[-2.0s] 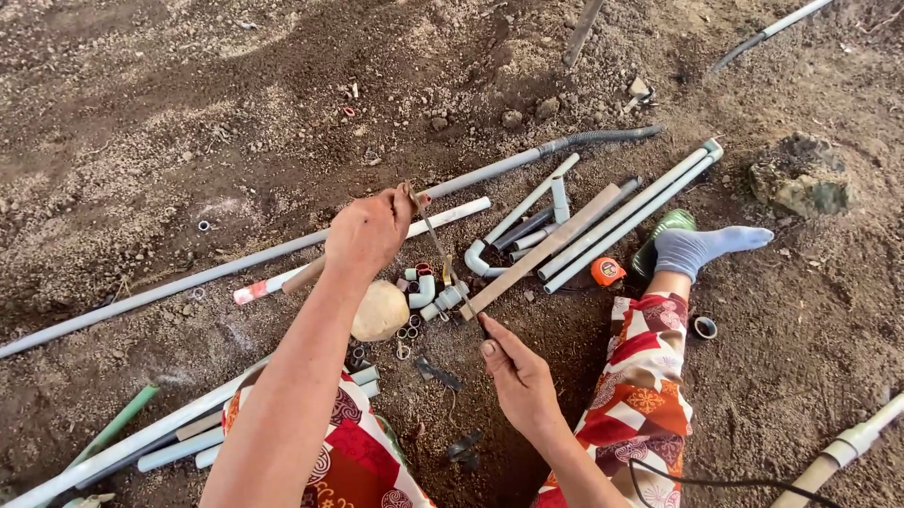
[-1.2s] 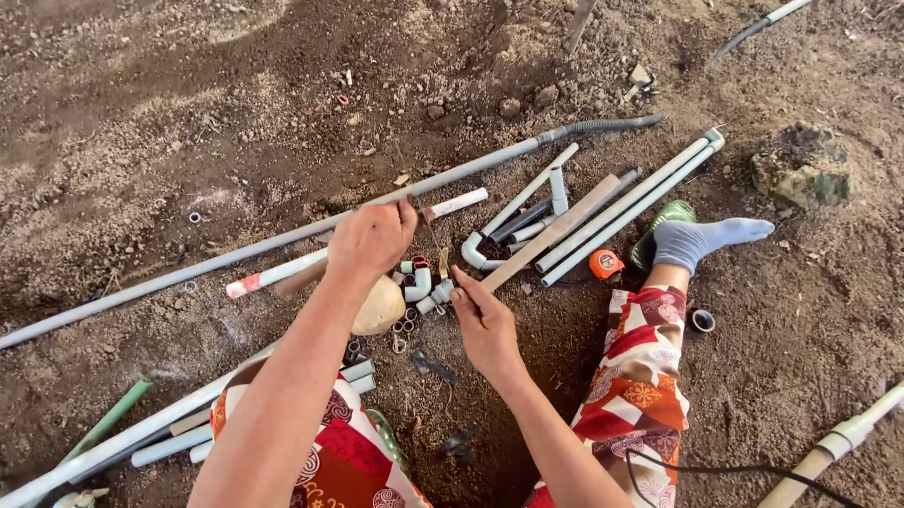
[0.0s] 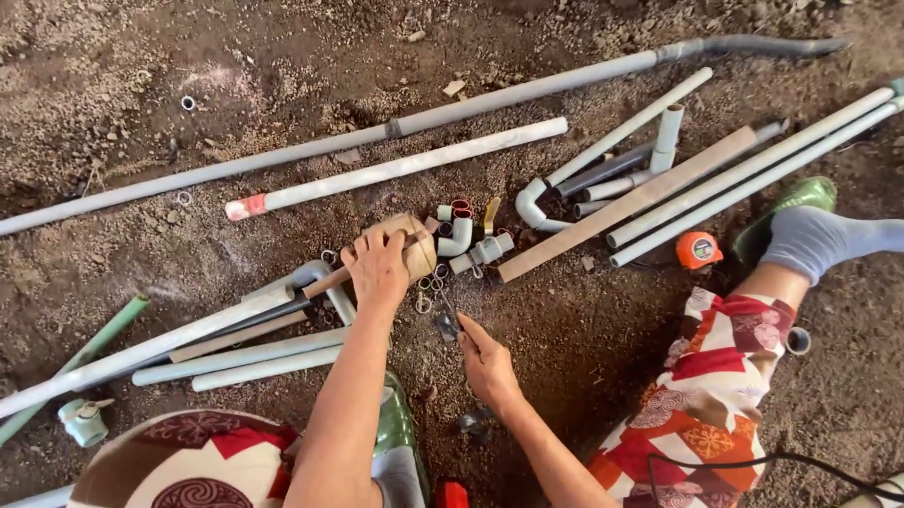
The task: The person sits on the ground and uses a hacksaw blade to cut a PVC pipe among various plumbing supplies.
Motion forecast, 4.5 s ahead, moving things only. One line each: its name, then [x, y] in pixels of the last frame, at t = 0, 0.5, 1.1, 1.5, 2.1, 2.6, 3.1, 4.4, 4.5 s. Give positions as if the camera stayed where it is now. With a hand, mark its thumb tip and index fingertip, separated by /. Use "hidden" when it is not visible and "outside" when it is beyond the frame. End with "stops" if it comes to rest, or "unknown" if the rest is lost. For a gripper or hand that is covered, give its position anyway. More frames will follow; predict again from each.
left hand: [396, 248]/[401, 241] [401, 247]/[400, 245] [401, 254]/[404, 250] stops

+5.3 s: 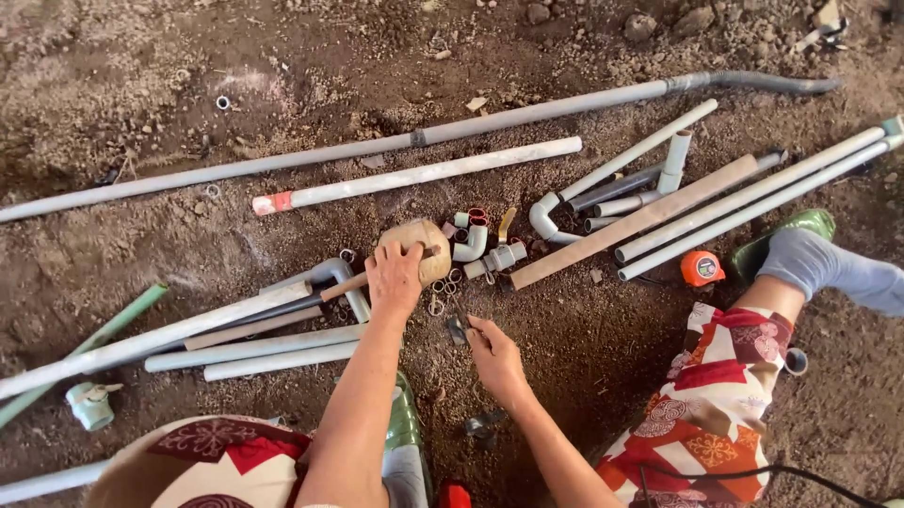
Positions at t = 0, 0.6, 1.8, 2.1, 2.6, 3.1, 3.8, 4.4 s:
hacksaw blade: [452, 289] [449, 292] [441, 265] [439, 262] [441, 264] [441, 265] [445, 274] [451, 271]
left hand: [412, 262]/[420, 257] [412, 264]/[415, 239] [416, 262]/[420, 241] [423, 260]/[416, 244] [418, 257]/[420, 250] [417, 259]/[419, 252] stops
right hand: [473, 333]/[470, 319] [471, 329]/[467, 317] [448, 281]/[452, 273] [445, 281]/[449, 273] [444, 275]/[449, 269] [447, 284]/[451, 275] [452, 302]/[455, 290] [466, 293]/[464, 287]

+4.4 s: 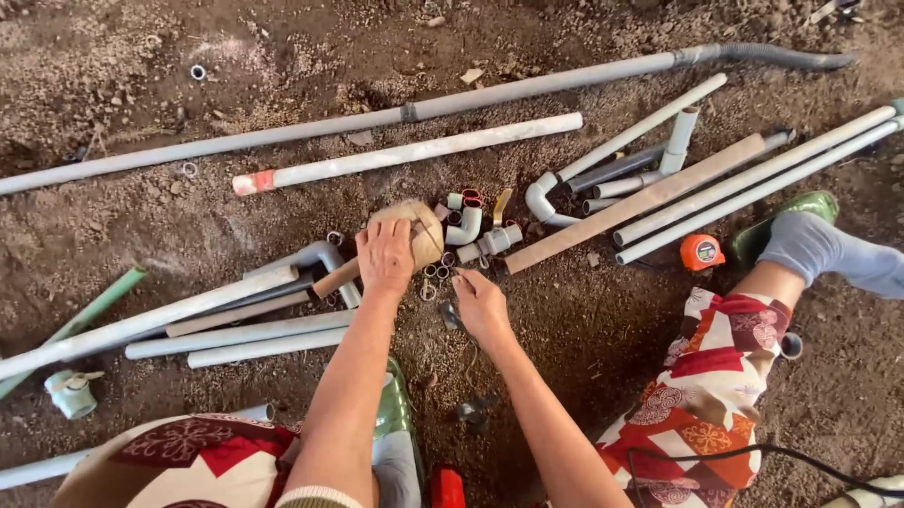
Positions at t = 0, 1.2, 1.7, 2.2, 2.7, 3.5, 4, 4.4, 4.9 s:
hacksaw blade: [442, 254] [444, 273] [436, 247] [449, 277] [463, 253] [454, 264] [435, 238] [448, 267] [444, 255]
right hand: [458, 277]/[456, 270] [456, 312]/[457, 296] [446, 267]/[449, 261] [470, 327]/[471, 310] [491, 333]/[486, 319] [481, 321]/[477, 296] [452, 289]/[444, 248] [480, 330]/[473, 301] [466, 307]/[463, 282]

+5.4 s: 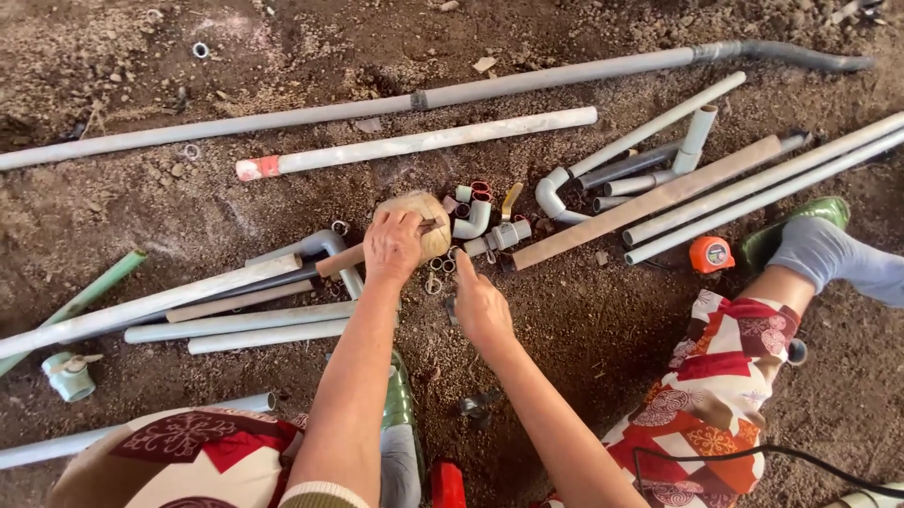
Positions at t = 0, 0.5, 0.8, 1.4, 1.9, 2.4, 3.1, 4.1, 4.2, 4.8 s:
hacksaw blade: [448, 238] [455, 247] [443, 231] [458, 270] [518, 293] [600, 393] [538, 375] [621, 404] stops
short brown PVC pipe: [376, 247] [376, 248] [376, 246] [374, 242] [369, 194] [437, 285] [380, 269] [466, 241] [464, 242] [469, 269]
left hand: [418, 223]/[416, 226] [420, 220]/[417, 222] [418, 216]/[417, 222] [420, 221]/[415, 219] [469, 193]/[472, 162] [549, 257]/[526, 265] [473, 235]/[460, 260] [604, 185]/[551, 189] [598, 187]/[549, 189] [613, 209]/[574, 209]
right hand: [465, 274]/[463, 253] [485, 307]/[485, 282] [462, 268]/[459, 245] [482, 339]/[484, 311] [559, 405]/[556, 352] outside/[602, 446] [562, 494]/[560, 422] outside/[619, 454] outside/[621, 453] outside/[631, 460]

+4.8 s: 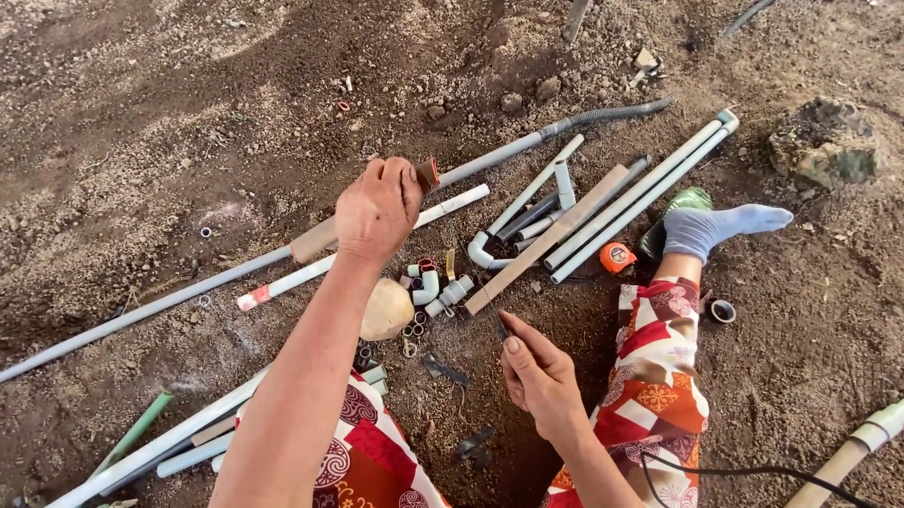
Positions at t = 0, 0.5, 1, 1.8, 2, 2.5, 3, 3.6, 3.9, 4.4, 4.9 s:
hacksaw blade: [469, 265] [469, 250] [462, 248] [469, 242] [461, 250] [447, 234] [451, 238] [434, 234] [438, 245] [452, 249] [470, 238]
short brown PVC pipe: [364, 213] [370, 221] [376, 233] [397, 258] [385, 250] [374, 246] [380, 240] [356, 231] [358, 229] [362, 232] [348, 231]
left hand: [406, 164]/[401, 177] [422, 172]/[411, 195] [419, 182]/[408, 209] [442, 212]/[432, 238] [422, 204]/[413, 201] [396, 211]/[398, 182] [427, 198]/[419, 210] [399, 192]/[396, 203] [396, 187]/[396, 194] [398, 186]/[409, 212] [385, 192]/[381, 217]
right hand: [509, 345]/[501, 312] [507, 346]/[505, 311] [501, 342]/[500, 310] [489, 288]/[480, 265] [493, 311]/[484, 290] [478, 282]/[471, 262] [475, 275]/[469, 268] [472, 310]/[464, 324] [477, 318]/[471, 333] [498, 311]/[484, 337] [508, 333]/[492, 341]

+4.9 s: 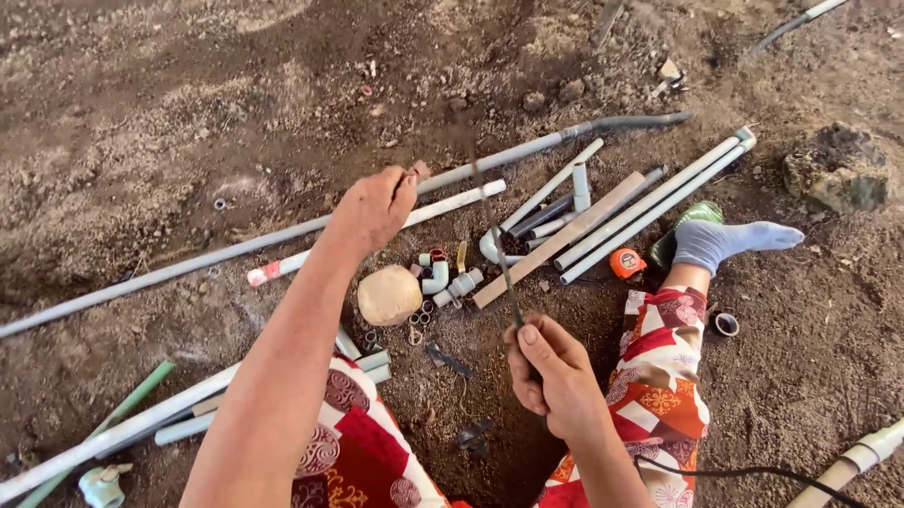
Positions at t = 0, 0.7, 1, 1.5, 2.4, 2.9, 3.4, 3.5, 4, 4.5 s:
hacksaw blade: [493, 233] [472, 261] [490, 246] [464, 257] [469, 258] [472, 268] [466, 251] [460, 244] [420, 289] [402, 305]
short brown PVC pipe: [369, 219] [378, 235] [419, 269] [375, 232] [389, 229] [385, 244] [390, 250] [386, 258] [363, 309] [348, 329]
left hand: [409, 182]/[402, 207] [429, 208]/[422, 225] [480, 263]/[464, 270] [431, 202]/[421, 209] [424, 199]/[428, 221] [433, 215]/[429, 234] [438, 222]/[432, 228] [438, 229]/[430, 238] [411, 281]/[401, 290] [382, 307]/[381, 315]
right hand: [526, 329]/[510, 336] [503, 330]/[497, 339] [504, 270]/[490, 297] [495, 323]/[481, 339] [508, 340]/[494, 360] [504, 334]/[496, 349] [494, 299]/[484, 325] [482, 280]/[474, 303] [437, 311]/[433, 303] [424, 329]/[419, 325]

